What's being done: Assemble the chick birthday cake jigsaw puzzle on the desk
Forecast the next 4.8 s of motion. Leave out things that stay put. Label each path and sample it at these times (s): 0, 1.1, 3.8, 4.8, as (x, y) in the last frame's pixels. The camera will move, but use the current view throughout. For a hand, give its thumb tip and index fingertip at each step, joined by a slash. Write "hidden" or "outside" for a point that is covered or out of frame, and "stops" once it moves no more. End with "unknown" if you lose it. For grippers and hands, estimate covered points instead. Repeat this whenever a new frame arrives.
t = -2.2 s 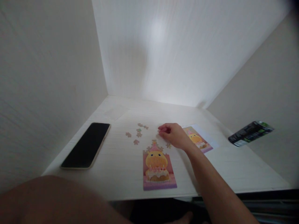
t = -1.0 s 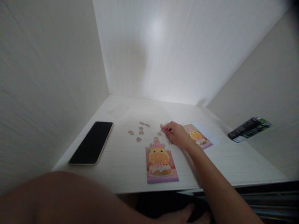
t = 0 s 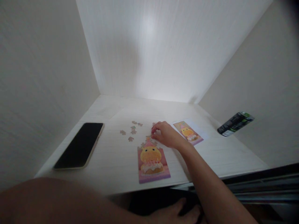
right hand: (153, 136)/(153, 135) (162, 129)/(158, 128) (152, 127)/(150, 123) (162, 146)/(158, 149)

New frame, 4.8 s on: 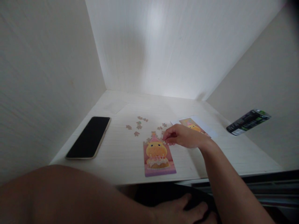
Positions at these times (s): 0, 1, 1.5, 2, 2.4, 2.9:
small jigsaw piece: (163, 133) (164, 132) (165, 132) (165, 136) (163, 138) (164, 139)
right hand: (168, 141)/(164, 144) (166, 132)/(163, 130) (165, 134)/(161, 130) (166, 138)/(162, 134) (167, 138)/(164, 139) (178, 126)/(171, 125)

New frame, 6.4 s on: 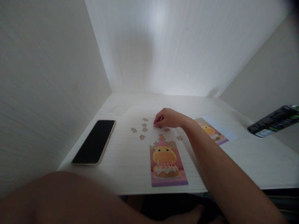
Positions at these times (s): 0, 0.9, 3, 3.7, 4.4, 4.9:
small jigsaw piece: (134, 130) (134, 130) (134, 130) (134, 130) (135, 129) (140, 116)
small jigsaw piece: (142, 137) (142, 137) (142, 137) (142, 137) (142, 137) (146, 121)
left hand: outside outside (162, 124)/(163, 127) (152, 126)/(157, 129) (132, 132)/(137, 129) (133, 134)/(137, 132)
right hand: (156, 126)/(155, 125) (162, 129)/(161, 128) (160, 128)/(159, 127) (160, 128)/(158, 127) (150, 131)/(148, 129) (147, 139)/(143, 139)

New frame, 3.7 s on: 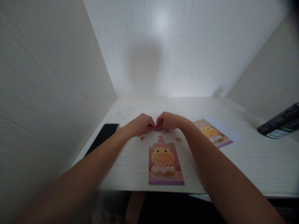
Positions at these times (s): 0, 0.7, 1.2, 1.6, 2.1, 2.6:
small jigsaw piece: (136, 132) (136, 132) (140, 120) (143, 109) (146, 106) (147, 103)
small jigsaw piece: (143, 138) (143, 138) (145, 123) (148, 111) (150, 106) (150, 104)
left hand: (152, 128)/(157, 131) (133, 134)/(137, 131) (133, 136)/(137, 134) (143, 105)/(140, 105) (146, 104)/(143, 105) (147, 101)/(143, 101)
right hand: (160, 130)/(158, 129) (149, 133)/(148, 131) (147, 140)/(143, 141) (148, 111)/(148, 111) (149, 104)/(150, 105) (150, 102)/(152, 102)

